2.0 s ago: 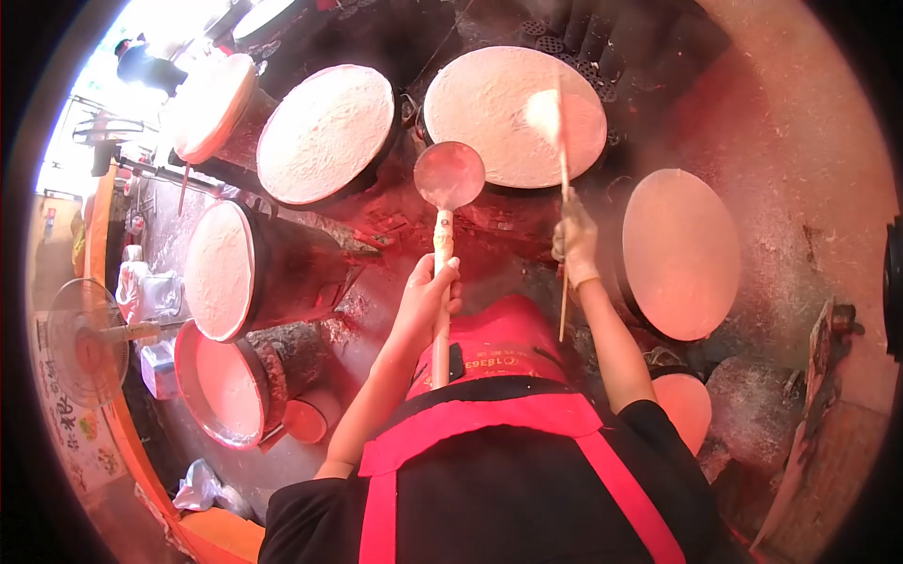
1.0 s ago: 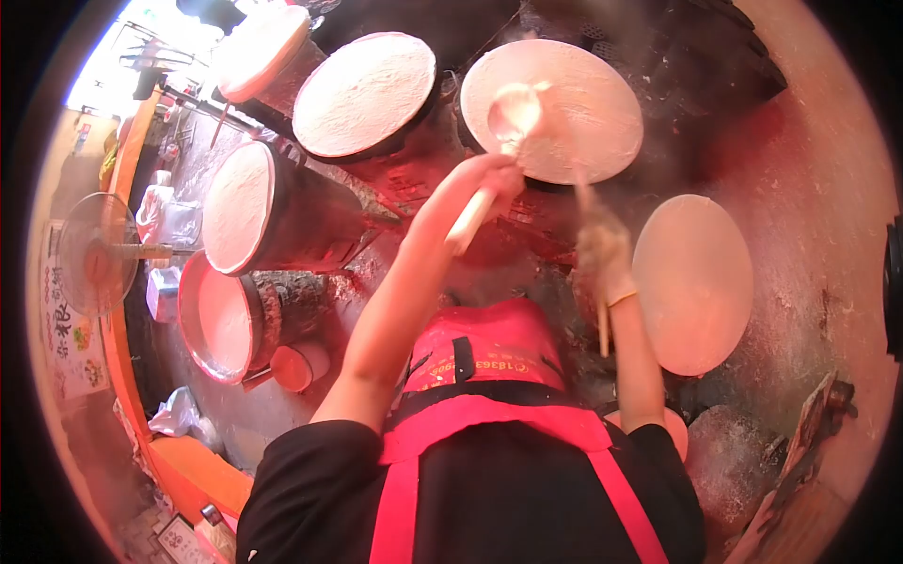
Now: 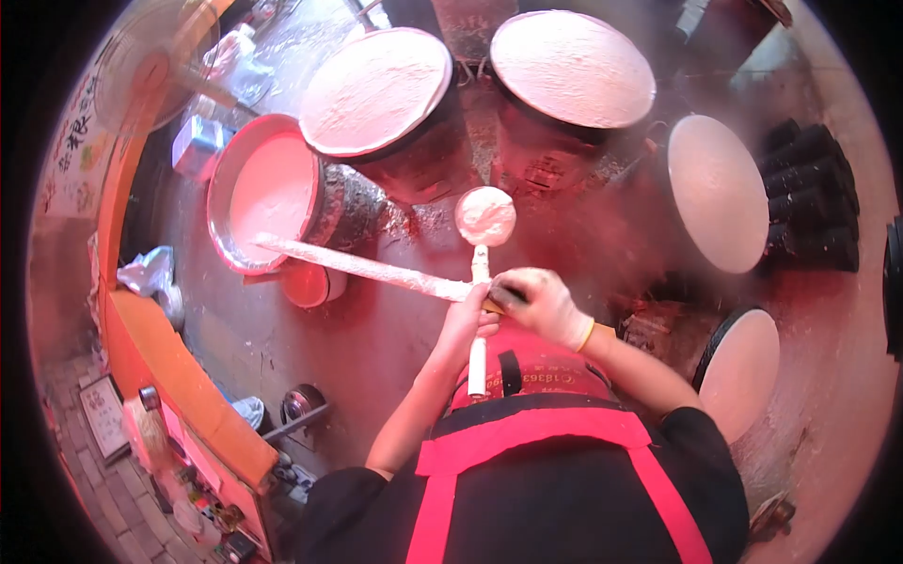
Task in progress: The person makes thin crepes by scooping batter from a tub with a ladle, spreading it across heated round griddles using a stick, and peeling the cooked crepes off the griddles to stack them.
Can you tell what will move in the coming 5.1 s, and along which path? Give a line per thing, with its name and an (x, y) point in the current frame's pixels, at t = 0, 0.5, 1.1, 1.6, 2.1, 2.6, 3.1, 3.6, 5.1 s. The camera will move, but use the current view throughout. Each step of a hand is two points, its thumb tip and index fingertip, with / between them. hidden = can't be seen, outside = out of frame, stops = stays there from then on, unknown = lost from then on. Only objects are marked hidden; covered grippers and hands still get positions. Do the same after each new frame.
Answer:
metal ladle with wooden handle: (481, 271) (443, 254) (435, 244) (430, 251) (427, 252) (403, 273) (382, 275) (388, 263) (484, 165)
long flat bamboo spreading stick: (430, 285) (456, 273) (454, 265) (444, 271) (436, 275) (409, 296) (397, 296) (401, 283) (521, 203)
thin round crepe: (375, 92) (375, 92) (375, 92) (375, 92) (375, 92) (375, 92) (375, 92) (447, 102) outside
left hand: (491, 278)/(491, 288) (446, 262)/(453, 259) (435, 259)/(445, 254) (435, 263)/(441, 259) (430, 265)/(439, 260) (411, 282)/(417, 276) (395, 283)/(401, 274) (396, 271)/(403, 266) (491, 180)/(498, 175)
right hand: (515, 283)/(503, 268) (608, 250)/(609, 248) (621, 259)/(616, 257) (626, 255)/(623, 254) (593, 233)/(587, 230) (532, 167)/(528, 165) (498, 197)/(496, 197) (486, 150)/(462, 127) outside/(674, 8)

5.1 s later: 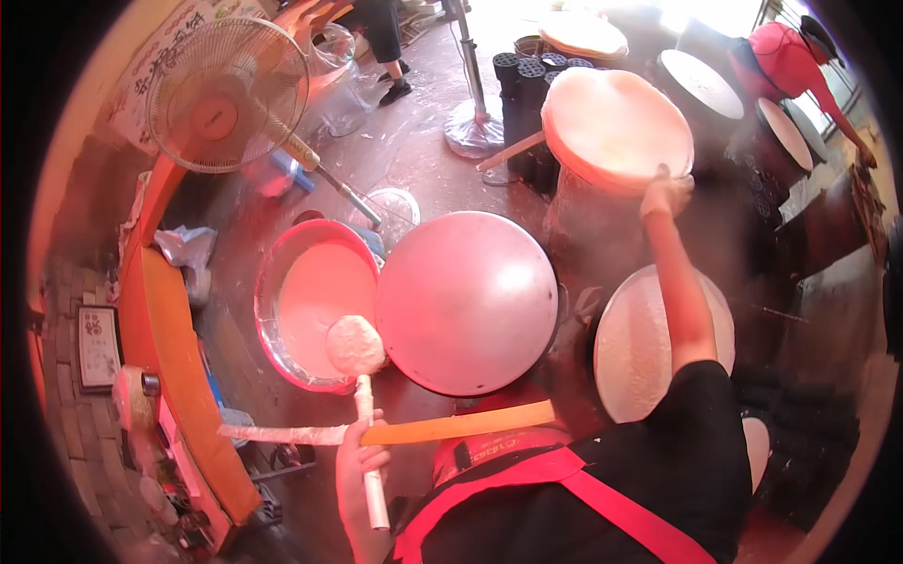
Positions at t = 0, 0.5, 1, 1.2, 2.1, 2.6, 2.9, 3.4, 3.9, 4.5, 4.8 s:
metal ladle with wooden handle: (364, 402) (373, 352) (486, 332) (487, 319) (320, 381) (306, 404) (328, 425) (357, 462) (357, 478) (334, 450) (307, 434)
long flat bamboo spreading stick: (381, 433) (438, 394) (546, 427) (523, 386) (452, 401) (482, 391) (459, 366) (474, 366) (491, 347) (519, 380) (451, 449)
left hand: (361, 416)/(376, 408) (373, 363)/(383, 366) (486, 349)/(480, 337) (492, 317)/(483, 312) (316, 392)/(319, 374) (322, 410)/(322, 415) (342, 428)/(347, 427) (370, 461)/(374, 452) (374, 478)/(378, 470) (348, 454)/(355, 447) (315, 444)/(323, 437)
right hand: (656, 163)/(679, 170) (449, 415)/(433, 380) (544, 443)/(553, 423) (513, 407)/(530, 389) (448, 393)/(460, 377) (476, 374)/(481, 358) (471, 372)/(470, 357) (490, 368)/(484, 354) (513, 345)/(502, 334) (512, 399)/(512, 381) (468, 482)/(463, 471)

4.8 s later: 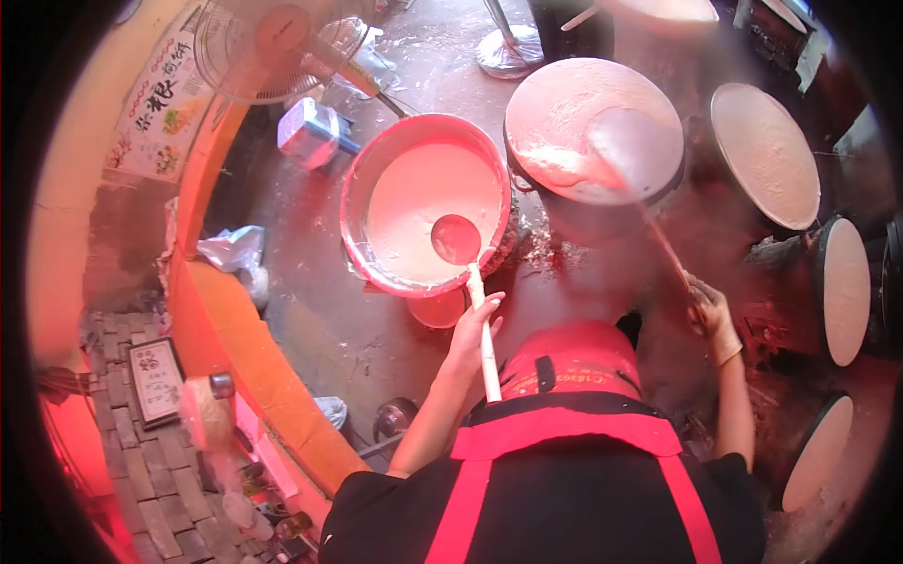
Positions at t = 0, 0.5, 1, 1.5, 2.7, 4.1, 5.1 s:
metal ladle with wooden handle: (477, 292) (405, 381) (436, 360) (502, 332) (560, 282) (524, 209) (626, 237)
long flat bamboo spreading stick: (662, 243) (491, 181) (573, 240) (614, 230) (647, 191) (676, 203) (760, 164)
left hand: (493, 300)/(498, 292) (425, 382)/(428, 373) (455, 368)/(459, 357) (523, 334)/(528, 325) (580, 289)/(577, 286) (529, 204)/(543, 208) (615, 235)/(634, 232)
right hand: (692, 275)/(681, 268) (483, 188)/(497, 170) (570, 223)/(571, 213) (627, 250)/(618, 242) (650, 187)/(648, 173) (667, 212)/(661, 199) (776, 186)/(776, 169)

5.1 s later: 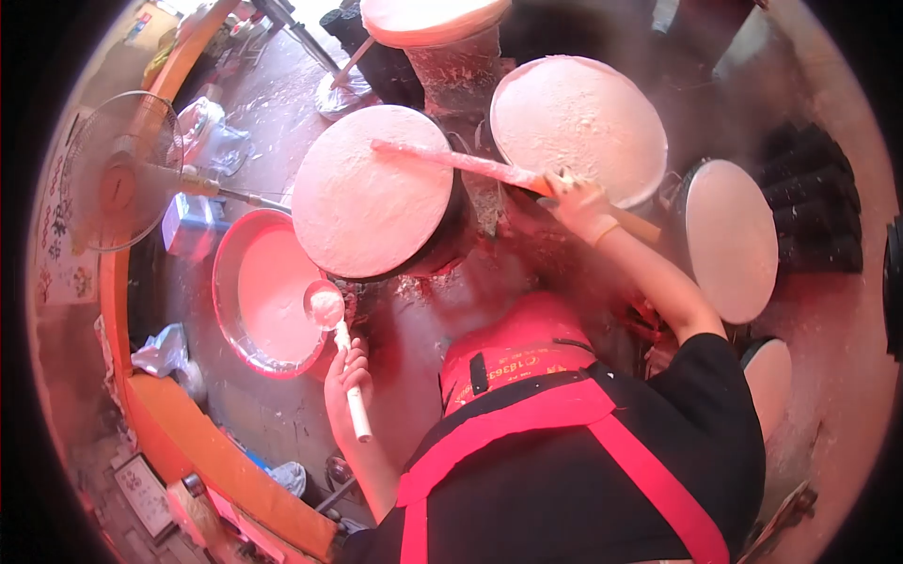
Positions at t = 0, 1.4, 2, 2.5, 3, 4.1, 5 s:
metal ladle with wooden handle: (343, 345) (313, 226) (357, 200) (334, 206) (268, 247) (264, 344) (180, 328)
long flat bamboo spreading stick: (522, 179) (622, 23) (638, 5) outside outside (316, 241) (260, 315)
thin round crepe: (578, 130) (575, 88) (570, 59) outside outside (437, 2) (437, 2)
left hand: (335, 346)/(348, 339) (310, 230)/(325, 216) (351, 207)/(373, 190) (334, 214)/(350, 201) (268, 248)/(277, 237) (263, 337)/(262, 331) (173, 323)/(179, 318)
right hand: (550, 194)/(547, 175) (641, 39)/(638, 34) (629, 14)/(629, 15) outside outside (316, 256)/(323, 244) (289, 325)/(260, 307)

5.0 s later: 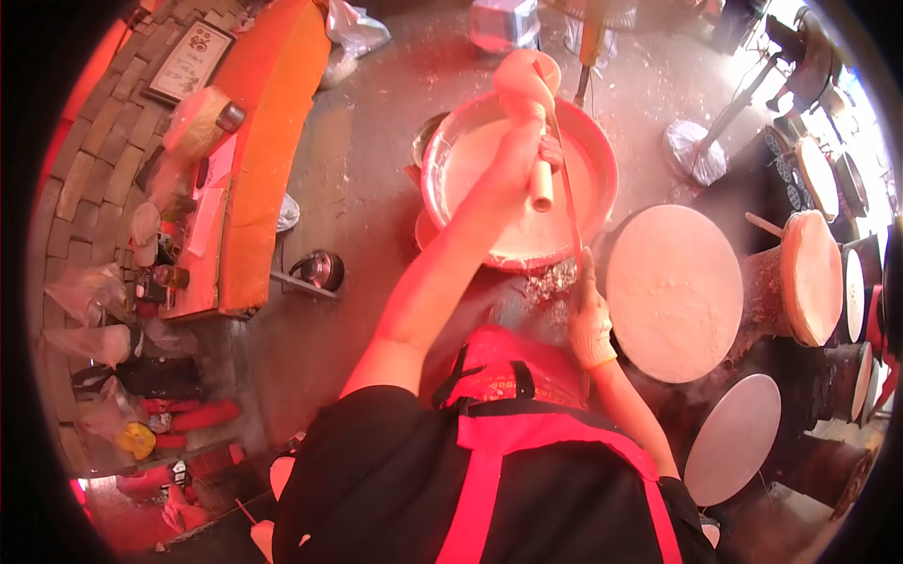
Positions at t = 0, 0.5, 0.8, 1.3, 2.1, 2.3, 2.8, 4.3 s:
metal ladle with wooden handle: (535, 124) (439, 41) (549, 153) (817, 499) (779, 509) (805, 520) (735, 459) (673, 490)
long flat bamboo spreading stick: (577, 247) (586, 175) (656, 279) (755, 543) (713, 523) (714, 521) (743, 484) (737, 496)
left hand: (542, 112)/(550, 122) (463, 34)/(462, 49) (547, 138)/(546, 157) (810, 510)/(810, 495) (773, 519)/(774, 508) (813, 519)/(804, 524) (719, 480)/(710, 477) (667, 508)/(670, 497)
right hand: (578, 291)/(592, 250) (604, 205)/(618, 165) (627, 347)/(656, 324) outside/(741, 560) (707, 522)/(719, 525) (714, 526)/(719, 522) (747, 483)/(746, 479) (732, 507)/(737, 496)

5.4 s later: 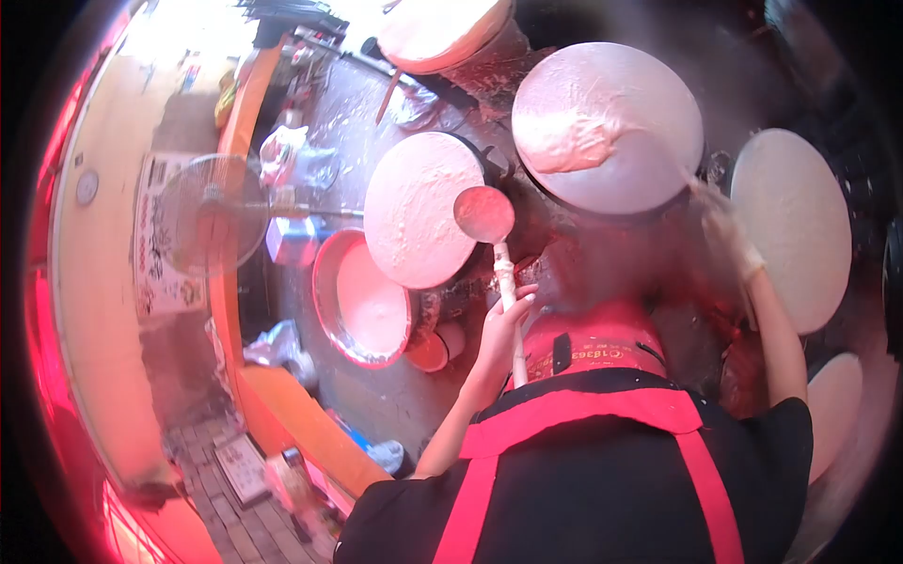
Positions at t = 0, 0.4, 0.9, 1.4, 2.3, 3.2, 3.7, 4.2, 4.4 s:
metal ladle with wooden handle: (505, 275) (449, 286) (392, 331) (405, 330) (506, 311) (569, 238) (511, 283) (497, 380) (510, 483)
long flat bamboo spreading stick: (691, 186) (643, 297) (516, 191) (509, 224) (644, 244) (688, 248) (663, 283) (606, 449) (573, 522)
left hand: (529, 293)/(534, 284) (459, 312)/(469, 305) (405, 350)/(413, 341) (418, 353)/(427, 340) (515, 325)/(526, 320) (582, 235)/(580, 245) (520, 285)/(508, 293) (495, 392)/(491, 384) (507, 485)/(506, 483)
right hand: (701, 198)/(693, 187) (641, 314)/(644, 291) (513, 190)/(516, 185) (510, 225)/(513, 216) (638, 233)/(638, 213) (688, 261)/(690, 244) (668, 280)/(673, 264) (574, 454)/(581, 452) (538, 520)/(545, 519)

